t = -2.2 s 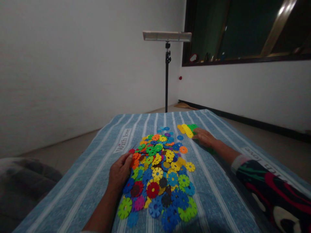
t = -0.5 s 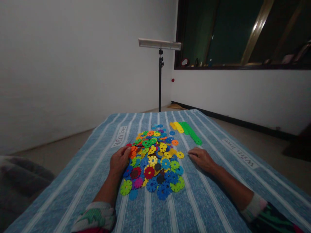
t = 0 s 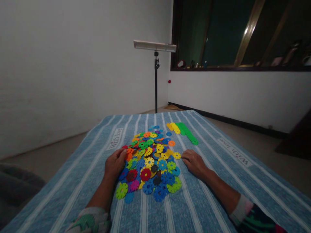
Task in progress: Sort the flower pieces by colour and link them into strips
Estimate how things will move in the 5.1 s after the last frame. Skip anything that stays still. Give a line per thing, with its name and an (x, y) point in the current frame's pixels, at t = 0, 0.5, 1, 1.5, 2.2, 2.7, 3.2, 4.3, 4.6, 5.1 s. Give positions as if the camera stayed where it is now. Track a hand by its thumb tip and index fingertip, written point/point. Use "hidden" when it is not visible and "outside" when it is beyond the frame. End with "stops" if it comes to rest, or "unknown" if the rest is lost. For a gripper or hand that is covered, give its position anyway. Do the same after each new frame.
yellow flower piece: (177, 155) (177, 155) (177, 155) (177, 155) (176, 156) (178, 132) (179, 133) (177, 133) hidden hidden
yellow flower piece: hidden hidden hidden hidden hidden hidden hidden (160, 146) (172, 134) (178, 133)
right hand: (183, 159)/(181, 161) (184, 161)/(181, 162) (184, 160)/(181, 163) (182, 158)/(181, 160) (180, 154)/(179, 155) (180, 131)/(179, 132) (181, 130)/(179, 131) (162, 147)/(163, 148) (174, 133)/(173, 135) (180, 132)/(180, 135)

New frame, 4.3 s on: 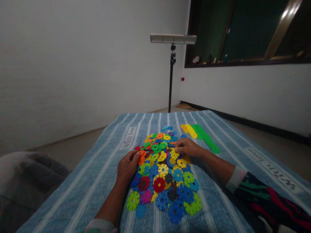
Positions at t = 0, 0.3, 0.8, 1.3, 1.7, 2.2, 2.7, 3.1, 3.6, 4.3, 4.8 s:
yellow flower piece: (176, 151) (189, 137) (195, 136) (194, 136) (195, 137) (195, 137) hidden hidden hidden hidden hidden
yellow flower piece: hidden hidden hidden hidden (173, 154) (177, 154) (195, 136) (195, 137) stops
right hand: (177, 150)/(177, 152) (190, 136)/(189, 137) (196, 134)/(196, 137) (191, 135)/(190, 137) (174, 156)/(169, 154) (178, 154)/(178, 155) (196, 134)/(194, 135) (196, 134)/(194, 134) (192, 139)/(189, 140) (187, 152)/(189, 153) (187, 155)/(189, 154)

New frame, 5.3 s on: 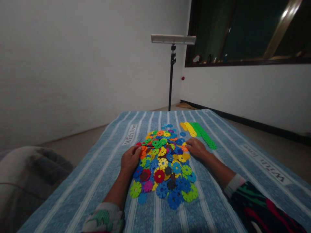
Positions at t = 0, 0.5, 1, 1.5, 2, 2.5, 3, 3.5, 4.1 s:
left hand: (140, 148)/(142, 147) (141, 148)/(143, 149) (141, 149)/(143, 150) (141, 149)/(143, 150) (139, 150)/(143, 151) stops
right hand: (186, 145)/(188, 149) (183, 150)/(181, 151) (180, 154)/(178, 156) (181, 155)/(178, 158) (172, 158)/(170, 161) (153, 167)/(154, 165) (166, 154)/(167, 155) (159, 165)/(161, 164) (152, 171)/(152, 168)

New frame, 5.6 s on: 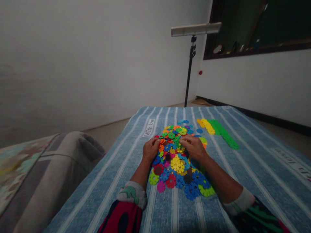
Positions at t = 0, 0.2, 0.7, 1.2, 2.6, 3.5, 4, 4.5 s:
green flower piece: (178, 140) (190, 138) (235, 143) (234, 144) (234, 149) stops
right hand: (180, 141)/(180, 145) (193, 138)/(192, 141) (234, 140)/(234, 144) (235, 140)/(231, 141) (160, 165)/(162, 166) (214, 131)/(214, 134) (221, 130)/(221, 134) (221, 130)/(221, 133)

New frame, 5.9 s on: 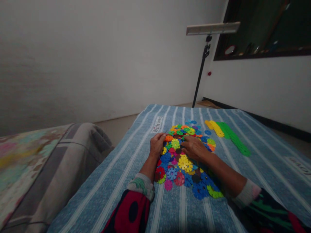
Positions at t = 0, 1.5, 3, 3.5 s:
right hand: (182, 149)/(183, 149) (175, 161)/(176, 156) (179, 153)/(177, 151) (183, 147)/(186, 148)

